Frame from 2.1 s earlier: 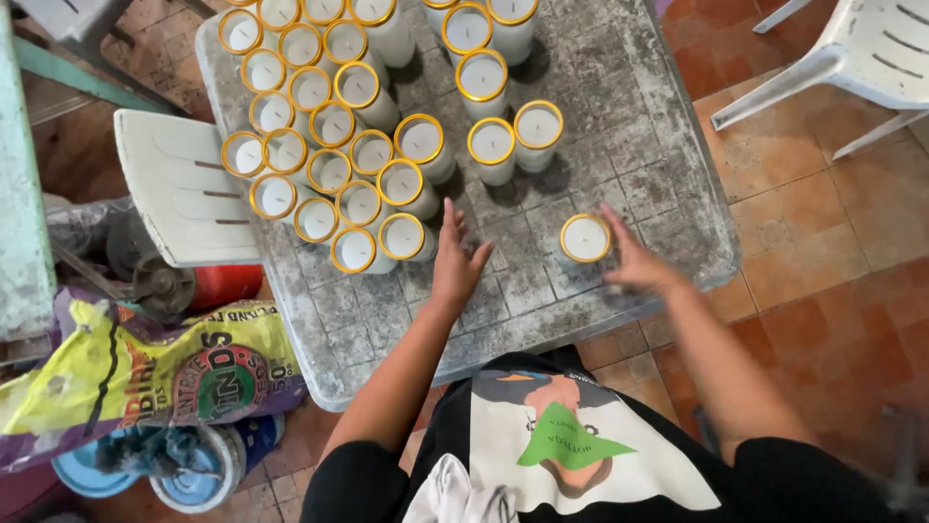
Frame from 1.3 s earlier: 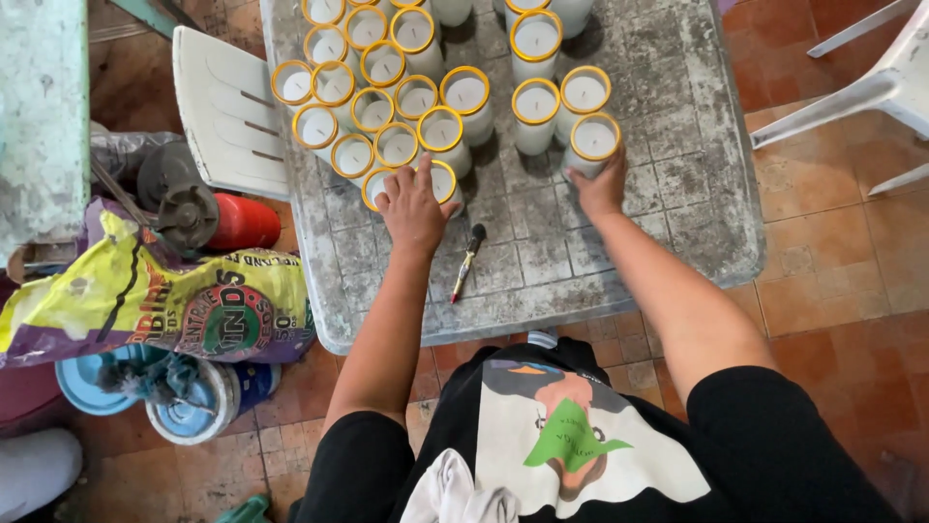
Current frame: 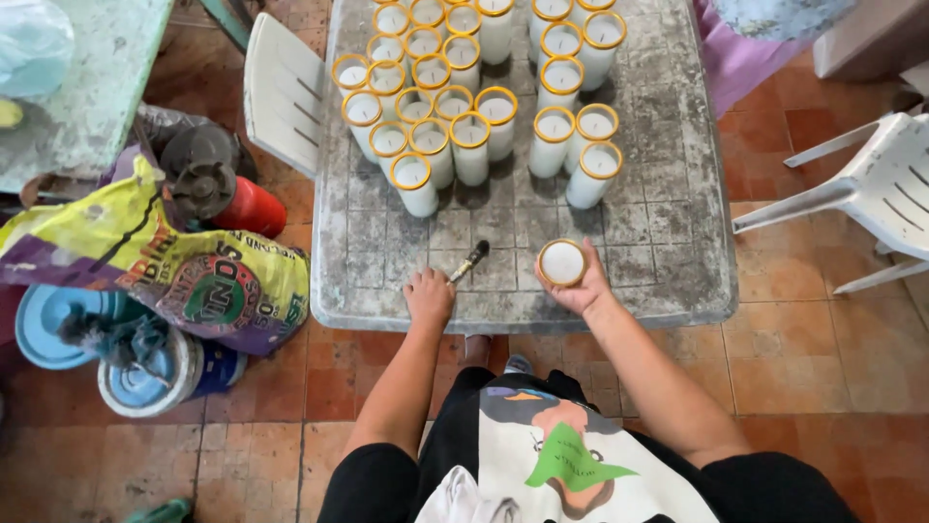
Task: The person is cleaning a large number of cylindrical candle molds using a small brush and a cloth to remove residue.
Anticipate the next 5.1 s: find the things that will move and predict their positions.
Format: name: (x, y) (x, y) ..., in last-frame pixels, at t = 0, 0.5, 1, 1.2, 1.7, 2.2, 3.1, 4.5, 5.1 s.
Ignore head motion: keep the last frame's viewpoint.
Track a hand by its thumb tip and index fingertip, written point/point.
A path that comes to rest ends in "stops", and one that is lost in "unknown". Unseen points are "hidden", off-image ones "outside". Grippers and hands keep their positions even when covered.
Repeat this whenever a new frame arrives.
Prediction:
gold-rimmed white glass candle: (563, 263) (485, 242) (339, 267) (277, 313) (168, 394) (147, 397) (186, 405) (187, 352) (234, 348)
small black-bristled brush: (466, 266) (370, 313) (286, 391) (268, 416) (174, 480) (201, 470) (130, 506) (125, 510) (204, 452)
left hand: (452, 285)/(442, 282) (363, 348)/(358, 332) (287, 428)/(275, 403) (268, 449)/(271, 425) (181, 513)/(151, 508) (202, 513)/(192, 487) outside/(113, 522) outside (207, 482)/(201, 463)
right hand: (584, 236)/(551, 248) (497, 212)/(464, 227) (328, 269)/(334, 258) (264, 332)/(290, 289) (148, 417)/(177, 363) (113, 443)/(163, 353) (154, 405)/(180, 389) (133, 386)/(217, 312) (206, 339)/(236, 333)

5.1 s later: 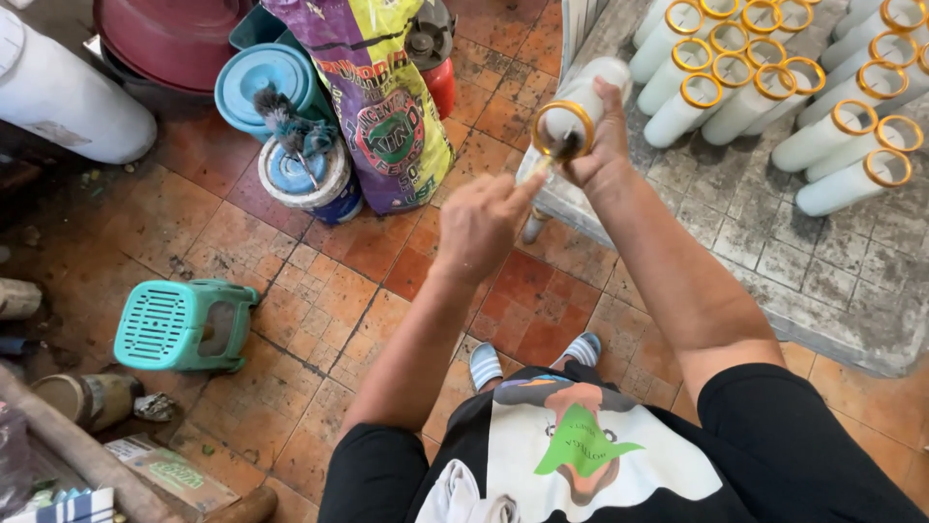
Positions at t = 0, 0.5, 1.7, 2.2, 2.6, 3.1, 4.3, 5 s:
gold-rimmed white glass candle: (581, 109) (578, 118) (560, 83) (507, 144) (589, 90) (592, 138) (693, 194) (656, 103)
small black-bristled brush: (543, 167) (550, 157) (499, 165) (462, 189) (468, 174) (544, 193) (666, 191) (554, 163)
left hand: (520, 196)/(541, 172) (526, 192)/(538, 166) (492, 207)/(499, 192) (460, 200)/(476, 223) (455, 214)/(449, 189) (512, 217)/(521, 200) (635, 216)/(644, 202) (530, 194)/(543, 189)
right hand: (595, 78)/(566, 106) (602, 87)/(558, 105) (528, 137)/(594, 54) (513, 180)/(524, 98) (571, 108)/(598, 75) (615, 104)/(570, 124) (713, 175)/(677, 179) (605, 148)/(678, 93)

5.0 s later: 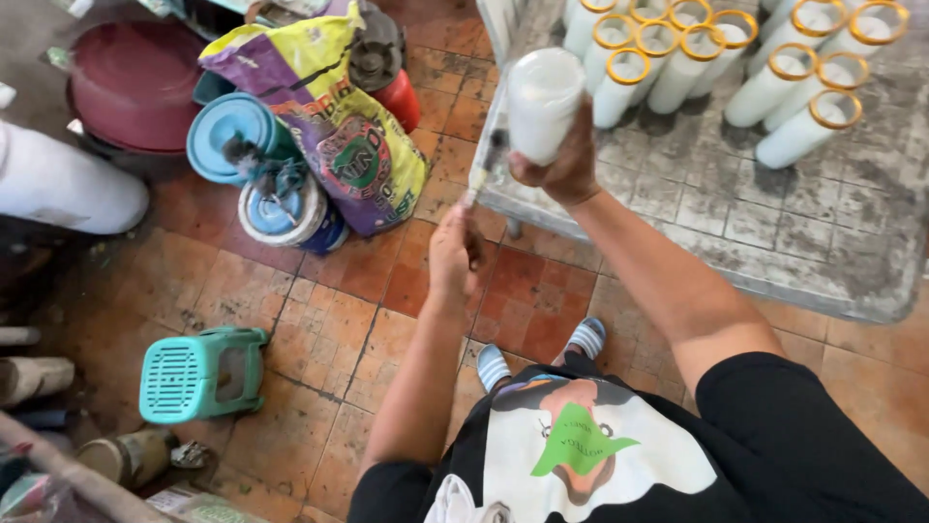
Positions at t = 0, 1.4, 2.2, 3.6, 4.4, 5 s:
gold-rimmed white glass candle: (543, 106) (708, 163) (763, 112) stops
gold-rimmed white glass candle: (687, 67) (687, 67) (687, 67) (698, 56) (685, 140) (684, 135)
small black-bristled brush: (478, 174) (594, 152) (606, 153) (525, 110) (538, 104) (540, 136)
left hand: (460, 209)/(473, 201) (580, 170)/(580, 160) (595, 168)/(594, 162) (509, 127)/(512, 118) (523, 117)/(526, 112) (527, 149)/(529, 146)
right hand: (515, 154)/(572, 87) (732, 151)/(694, 151) (764, 132)/(745, 113) (661, 77)/(723, 55) (664, 151)/(718, 132) (713, 132)/(676, 123)

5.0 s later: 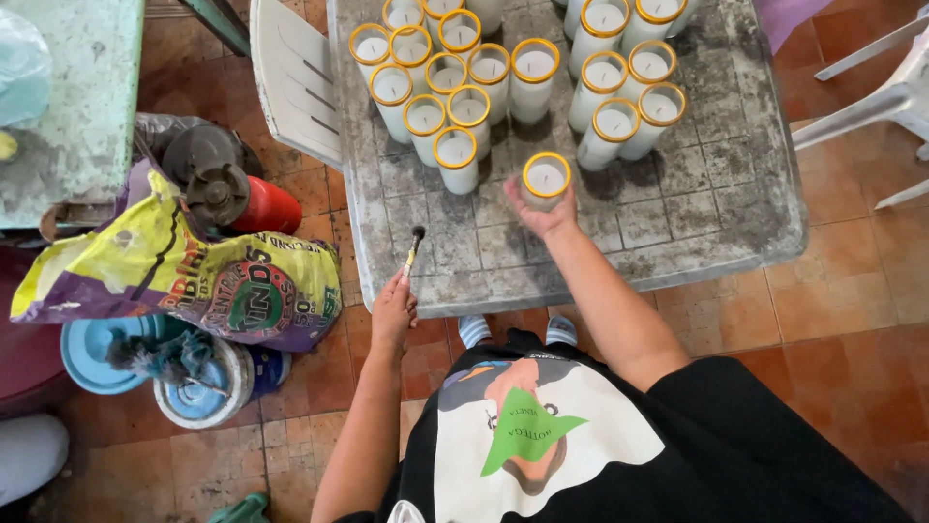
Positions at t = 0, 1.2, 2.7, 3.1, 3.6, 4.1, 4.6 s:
gold-rimmed white glass candle: (544, 182) (525, 187) stops
gold-rimmed white glass candle: hidden hidden outside outside (696, 45) (686, 68) (681, 74)
small black-bristled brush: (411, 256) (427, 292) (453, 251) (464, 249) (462, 246) (463, 251) (459, 253)
left hand: (404, 279)/(405, 267) (419, 322)/(419, 305) (457, 272)/(445, 266) (467, 270)/(457, 264) (467, 268)/(456, 263) (466, 274)/(459, 266) (461, 276)/(455, 265)
right hand: (568, 171)/(531, 175) (543, 171)/(511, 189) (644, 18)/outside (651, 5)/outside (675, 80)/(708, 39) (659, 103)/(694, 65) (734, 58)/outside

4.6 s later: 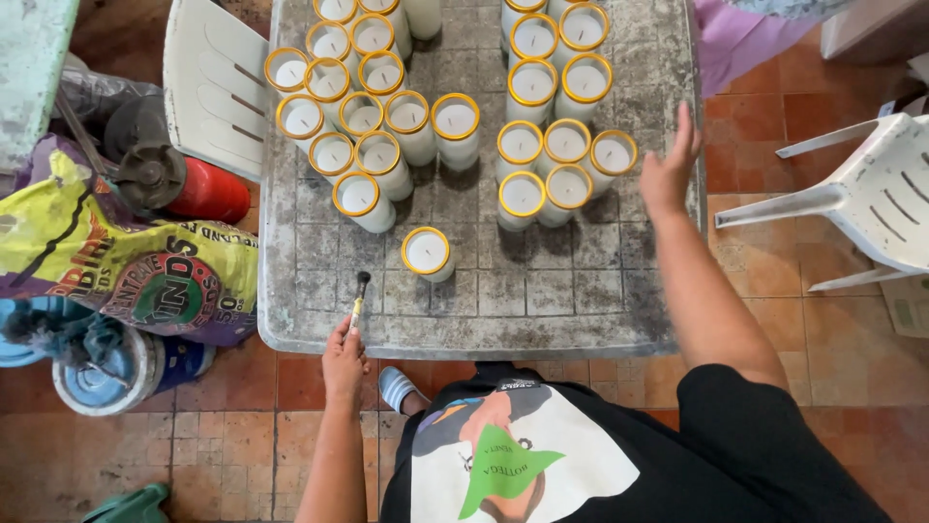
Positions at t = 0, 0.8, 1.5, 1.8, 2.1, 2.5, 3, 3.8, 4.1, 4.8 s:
gold-rimmed white glass candle: (428, 254) (428, 254) (381, 283) (307, 280) (157, 266) outside outside (46, 305) (156, 252) (165, 261)
small black-bristled brush: (357, 304) (316, 310) (285, 348) (234, 347) (184, 375) (80, 386) (109, 386) (127, 358) (136, 358) (144, 360)
left hand: (353, 329)/(352, 315) (307, 335)/(305, 319) (266, 381)/(269, 354) (231, 381)/(221, 360) (170, 404)/(168, 374) (97, 419)/(59, 406) (103, 411)/(105, 380) (115, 385)/(119, 354) (118, 393)/(117, 364) (140, 402)/(128, 377)
right hand: (652, 161)/(685, 99) (478, 273)/(426, 300) (396, 254)/(377, 263) (307, 277)/(288, 279) (159, 305)/(153, 276) outside outside (26, 381)/(48, 286) (127, 283)/(172, 242) (120, 300)/(179, 253)

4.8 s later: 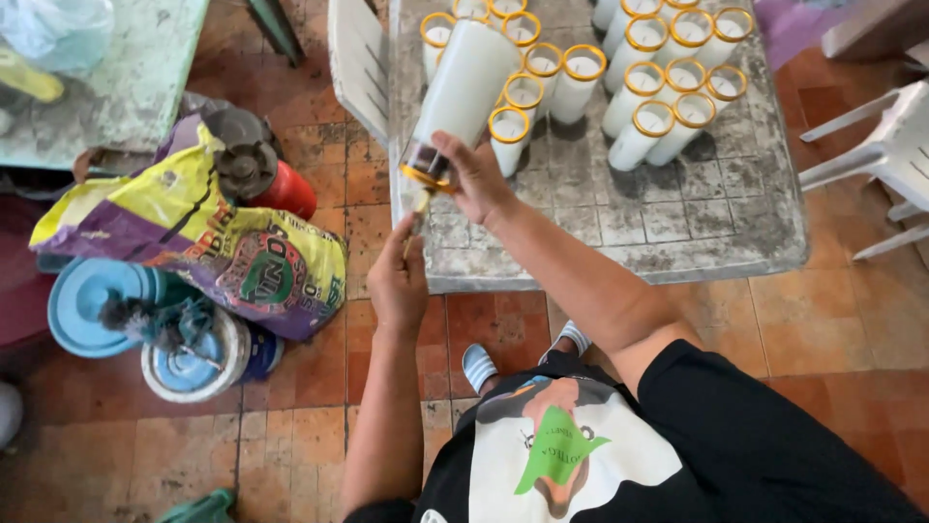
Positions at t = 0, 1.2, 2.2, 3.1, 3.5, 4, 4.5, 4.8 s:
gold-rimmed white glass candle: (459, 102) (446, 127) (397, 132) (507, 145) (544, 165) (559, 196) (577, 185) (550, 163)
small black-bristled brush: (424, 198) (410, 215) (322, 225) (490, 200) (507, 191) (425, 207) (596, 47) (434, 184)
left hand: (413, 240)/(409, 214) (399, 250)/(400, 232) (333, 273)/(320, 249) (468, 232)/(483, 213) (480, 218)/(498, 200) (423, 229)/(418, 213) (574, 97)/(573, 63) (423, 217)/(420, 200)
right hand: (427, 131)/(446, 112) (440, 122)/(425, 149) (390, 205)/(410, 109) (518, 124)/(486, 153) (560, 133)/(520, 157) (567, 181)/(546, 185) (592, 173)/(555, 175) (567, 140)/(529, 156)

